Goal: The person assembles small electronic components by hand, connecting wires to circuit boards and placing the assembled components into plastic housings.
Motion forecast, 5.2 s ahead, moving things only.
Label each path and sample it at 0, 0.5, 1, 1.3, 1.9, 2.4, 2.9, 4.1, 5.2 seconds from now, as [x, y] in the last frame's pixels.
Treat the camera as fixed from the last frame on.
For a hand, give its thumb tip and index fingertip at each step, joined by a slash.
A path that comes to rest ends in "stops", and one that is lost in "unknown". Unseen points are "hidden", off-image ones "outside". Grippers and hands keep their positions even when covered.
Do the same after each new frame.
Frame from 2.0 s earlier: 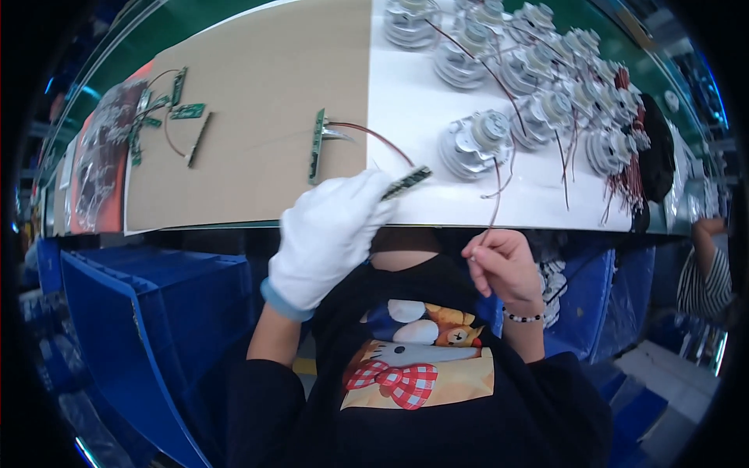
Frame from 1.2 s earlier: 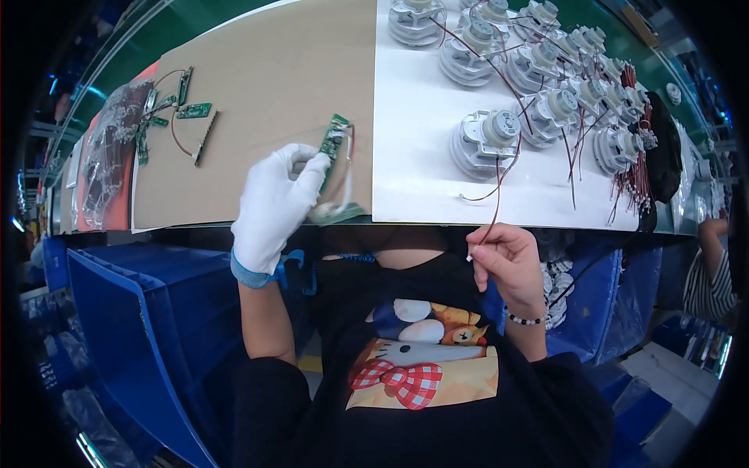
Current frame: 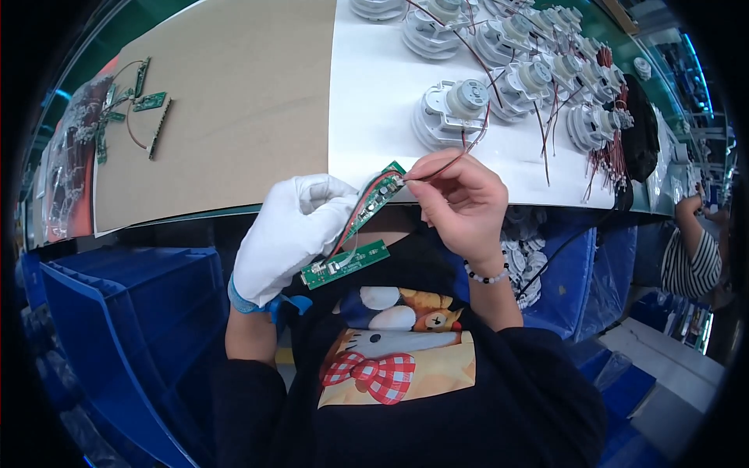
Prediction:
pair of green circuit boards joined by cables: [369, 206] [371, 211] [367, 209] [369, 199] [385, 200] [346, 203] [328, 177] [363, 175] [299, 191]
left hand: [348, 205]/[360, 208] [351, 204]/[361, 213] [360, 205]/[368, 215] [353, 201]/[360, 205] [368, 217]/[371, 212] [327, 217]/[329, 213] [307, 183]/[316, 187] [330, 205]/[332, 192] [301, 198]/[308, 188]
right hand: [411, 184]/[415, 179] [408, 198]/[405, 187] [398, 192]/[399, 182] [410, 190]/[408, 179] [415, 192]/[396, 186] [408, 171]/[417, 160] [414, 174]/[395, 141] [401, 160]/[398, 150] [355, 155]/[351, 131]

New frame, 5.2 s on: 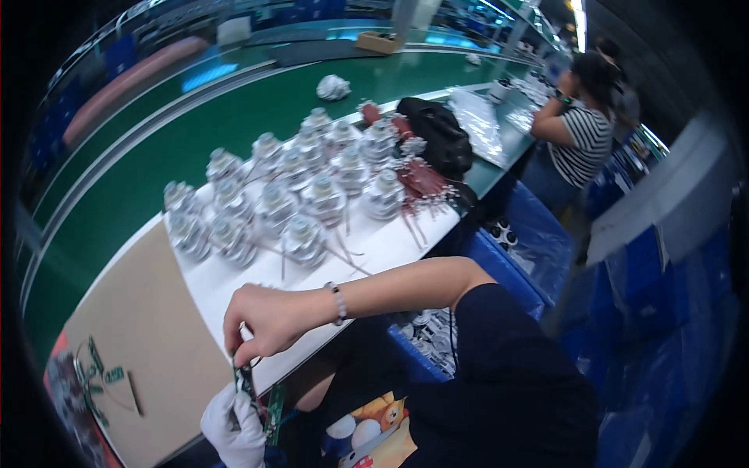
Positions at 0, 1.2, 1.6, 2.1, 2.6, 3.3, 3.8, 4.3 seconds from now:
pair of green circuit boards joined by cables: [248, 386] hidden hidden hidden [74, 262] stops
white plastic motor housing: hidden [81, 177] [121, 184] [125, 179] stops
white plastic motor housing: [332, 88] [332, 88] [332, 88] [332, 88] [289, 96] [199, 32] [154, 372] [146, 394]
left hand: [238, 395]/[239, 387] [83, 192]/[83, 181] [123, 187]/[111, 179] [127, 135]/[122, 110] [284, 100]/[290, 82] [189, 57]/[183, 45] [170, 352]/[144, 358] [154, 375]/[137, 374]
right hand: [243, 359]/[234, 346] [311, 342]/[302, 328] [389, 232]/[387, 220] [445, 203]/[448, 200] [429, 210]/[434, 209] [425, 200]/[426, 198] [472, 176]/[473, 173] [379, 232]/[368, 221]

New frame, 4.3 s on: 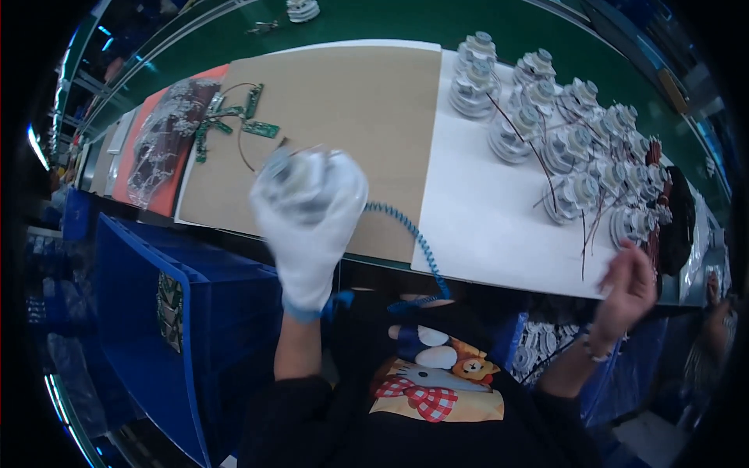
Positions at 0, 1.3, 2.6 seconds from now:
white plastic motor housing: [298, 184] [397, 180] [406, 192]
red and black wire with white connectors: hidden [431, 276] [452, 279]
left hand: [323, 171]/[297, 154] [412, 242]/[406, 223] [418, 217]/[411, 154]
right hand: [621, 254]/[622, 238] [427, 271]/[424, 270] [426, 218]/[420, 219]

